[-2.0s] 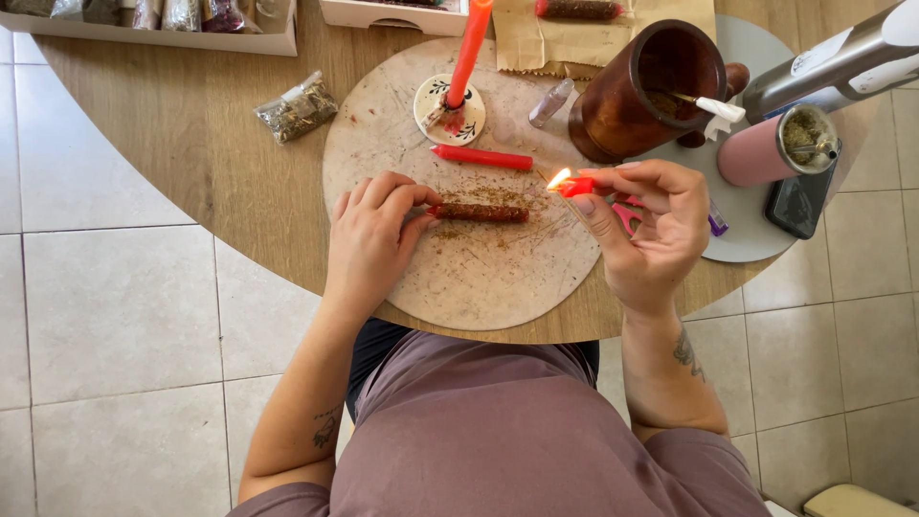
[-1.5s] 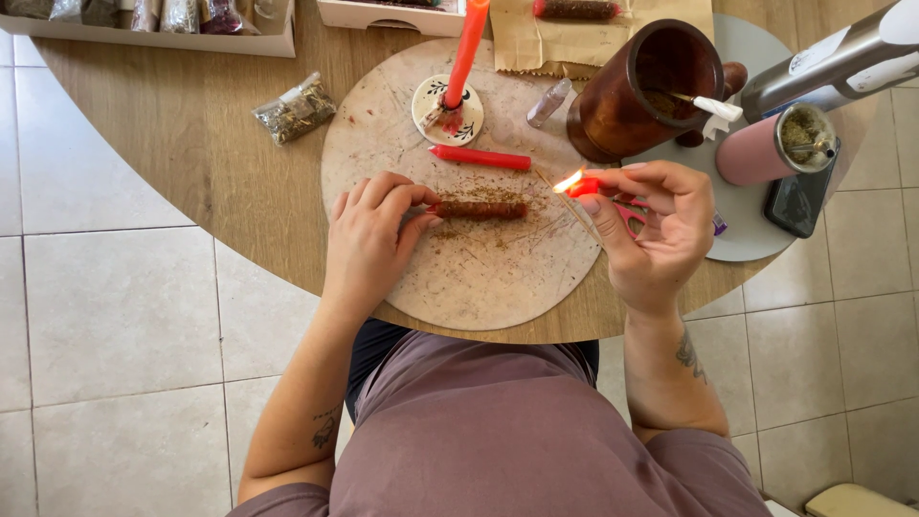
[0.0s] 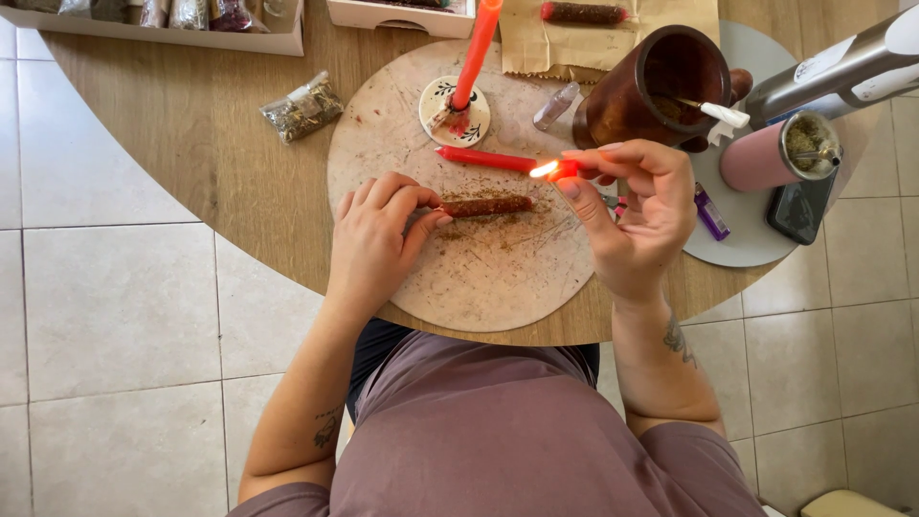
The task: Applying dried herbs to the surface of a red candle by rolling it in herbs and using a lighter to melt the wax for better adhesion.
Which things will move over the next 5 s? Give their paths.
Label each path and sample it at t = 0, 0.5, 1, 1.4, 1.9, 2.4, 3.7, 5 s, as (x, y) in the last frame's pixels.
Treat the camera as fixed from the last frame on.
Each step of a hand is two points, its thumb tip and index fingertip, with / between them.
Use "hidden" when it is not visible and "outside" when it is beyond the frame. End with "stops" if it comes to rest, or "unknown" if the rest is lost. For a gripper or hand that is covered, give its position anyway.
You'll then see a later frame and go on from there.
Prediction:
herb-coated red candle: (484, 207) (504, 189) (501, 203) (509, 207) (655, 255) (716, 261) hidden outside
short red candle stub: (563, 169) (642, 298) (575, 192) hidden hidden hidden (569, 207) (569, 207)
left hand: (446, 213)/(433, 207) (452, 202)/(445, 190) (448, 200)/(440, 203) (469, 201)/(459, 204) (788, 178)/(719, 175) (857, 96)/(786, 104) outside outside
right hand: (553, 175)/(607, 152) (726, 278)/(699, 255) (578, 199)/(601, 178) (551, 226)/(548, 210) (573, 294)/(575, 266) (624, 298)/(609, 276) outside outside

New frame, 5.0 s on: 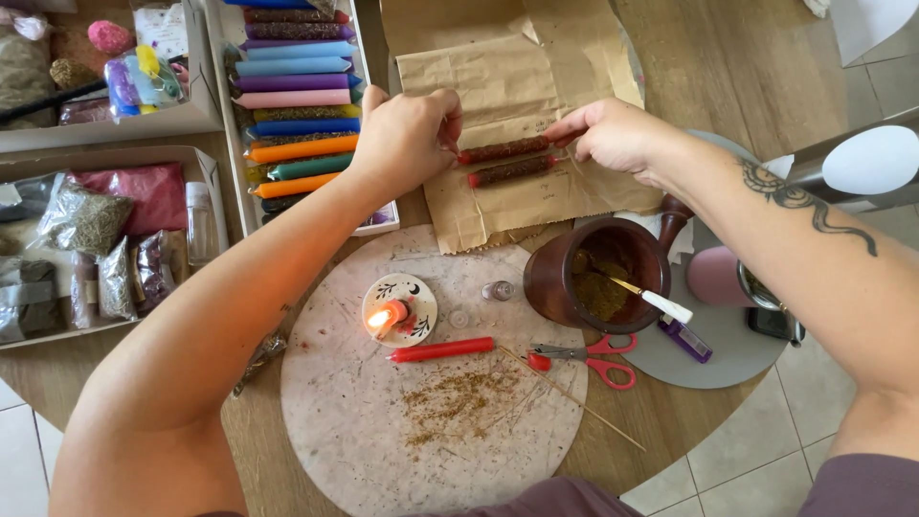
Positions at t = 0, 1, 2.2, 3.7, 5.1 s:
herb-coated red candle: (504, 149) (508, 168) (509, 155) (510, 152) outside
left hand: (437, 144)/(446, 138) (408, 159)/(401, 152) (454, 161)/(452, 157) (449, 163)/(444, 155) (421, 512)/(343, 503)
right hand: (585, 160)/(543, 135) (622, 156)/(581, 141) (591, 164)/(553, 151) (598, 158)/(561, 145) (619, 461)/(608, 417)

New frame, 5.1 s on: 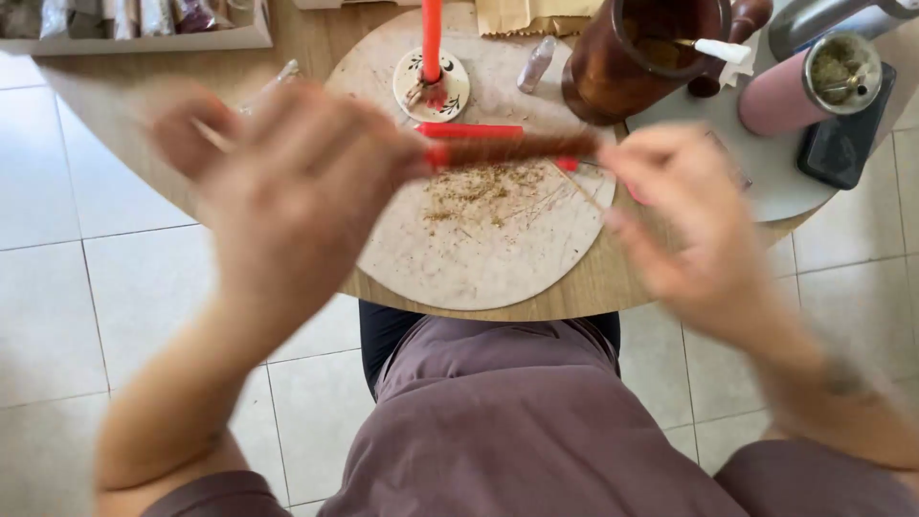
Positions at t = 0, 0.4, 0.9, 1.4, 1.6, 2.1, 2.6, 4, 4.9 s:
herb-coated red candle: (510, 149) (482, 200) (481, 205) (478, 187) (477, 198) (477, 200) (478, 187) stops
left hand: (440, 81)/(372, 77) (432, 202)/(422, 203) (435, 241)/(423, 208) (474, 248)/(427, 180) (471, 265)/(431, 197) (471, 269)/(432, 200) (503, 293)/(449, 188) (414, 224)/(417, 199) (417, 222)/(413, 198)
right hand: (626, 157)/(622, 112) (542, 240)/(535, 204) (539, 248)/(537, 204) (500, 242)/(525, 173) (503, 263)/(526, 194) (504, 265)/(524, 195) (491, 253)/(505, 188) (497, 236)/(470, 210) (564, 154)/(586, 164)

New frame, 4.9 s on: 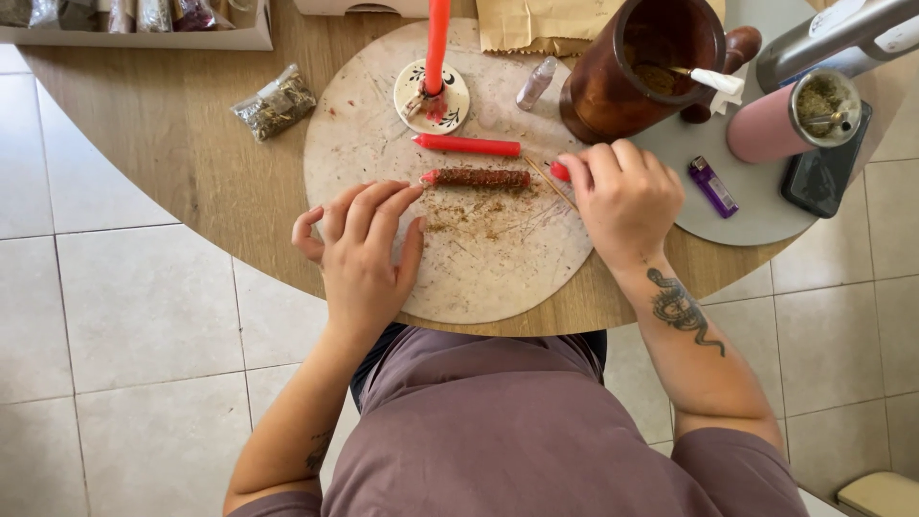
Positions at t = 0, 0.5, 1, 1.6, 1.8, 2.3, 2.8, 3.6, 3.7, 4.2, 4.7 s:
herb-coated red candle: (477, 178) (472, 180) (486, 203) (486, 212) (485, 201) (484, 217) (483, 198) (488, 227) (491, 232) (490, 233) (481, 200)
left hand: (418, 216)/(415, 191) (431, 216)/(447, 137) (459, 255)/(475, 179) (458, 276)/(477, 206) (461, 242)/(473, 169) (469, 282)/(482, 212) (472, 251)/(482, 166) (480, 286)/(492, 209) (479, 300)/(494, 223) (482, 300)/(494, 225) (471, 283)/(475, 210)
right hand: (567, 153)/(588, 164) (536, 199)/(509, 157) (517, 242)/(503, 185) (513, 267)/(500, 210) (511, 237)/(501, 177) (505, 274)/(494, 215) (501, 244)/(496, 179) (501, 274)/(495, 212) (506, 285)/(496, 225) (500, 290)/(493, 225) (511, 273)/(504, 211)

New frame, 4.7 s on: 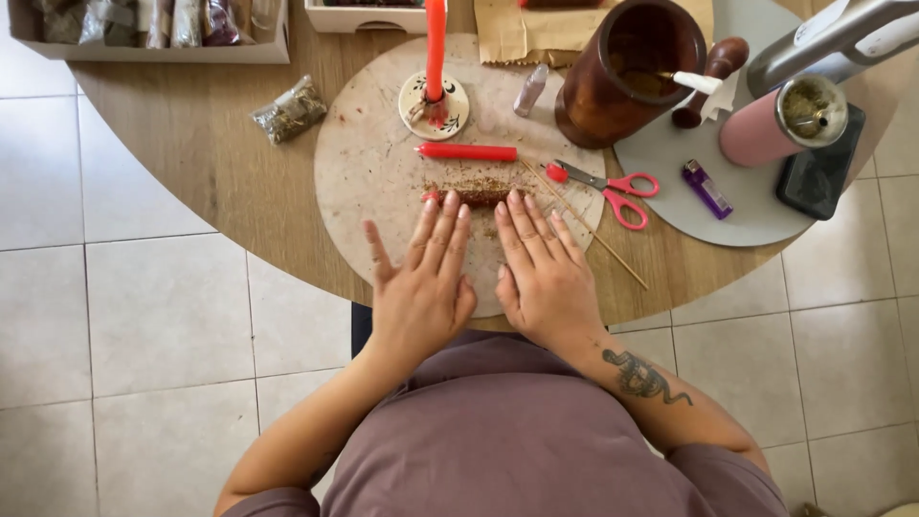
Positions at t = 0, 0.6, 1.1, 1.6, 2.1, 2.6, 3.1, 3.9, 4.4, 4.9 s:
herb-coated red candle: (474, 197) (479, 196) (478, 196) (477, 206) (479, 202) (482, 226) (481, 218) (478, 199) stops
left hand: (465, 277)/(468, 206) (477, 255)/(475, 190) (483, 224)/(472, 160) (482, 234)/(472, 166) (467, 253)/(465, 176) (470, 287)/(473, 221) (472, 269)/(472, 207) (480, 250)/(471, 185) (485, 248)/(471, 183) (483, 243)/(470, 177)
right hand: (504, 268)/(496, 209) (490, 253)/(486, 193) (486, 222)/(484, 163) (485, 231)/(483, 171) (501, 238)/(499, 176) (504, 278)/(492, 222) (500, 261)/(492, 206) (490, 248)/(489, 187) stops

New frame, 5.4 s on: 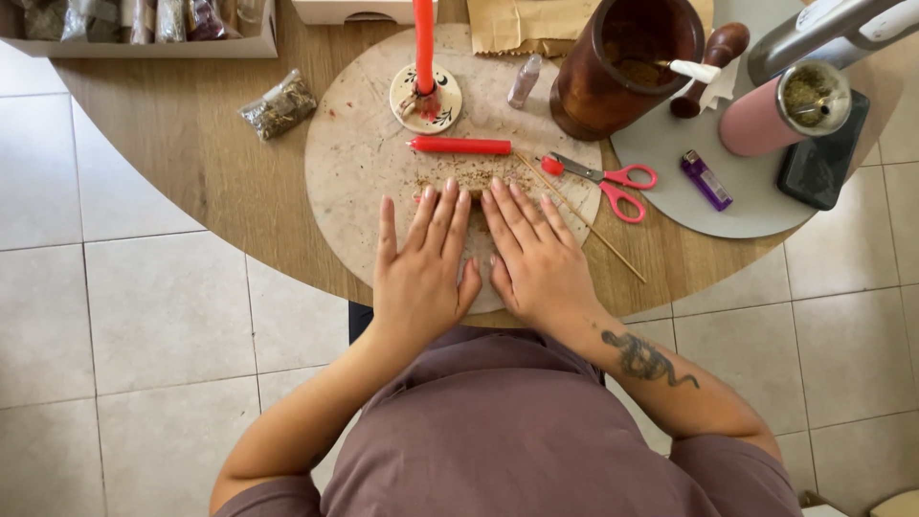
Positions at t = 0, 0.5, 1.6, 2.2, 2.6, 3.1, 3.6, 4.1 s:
herb-coated red candle: (475, 198) (469, 213) (472, 223) (476, 205) (476, 197) (475, 198) (474, 187) (466, 228)
left hand: (472, 261)/(467, 192) (448, 276)/(445, 187) (458, 268)/(454, 194) (486, 254)/(477, 189) (486, 235)/(475, 175) (484, 234)/(475, 176) (484, 216)/(473, 147) (422, 279)/(393, 206)
right hand: (495, 257)/(483, 197) (497, 258)/(487, 197) (501, 261)/(492, 200) (486, 249)/(480, 190) (485, 234)/(479, 176) (483, 233)/(479, 178) (483, 214)/(477, 150) (527, 274)/(528, 219)

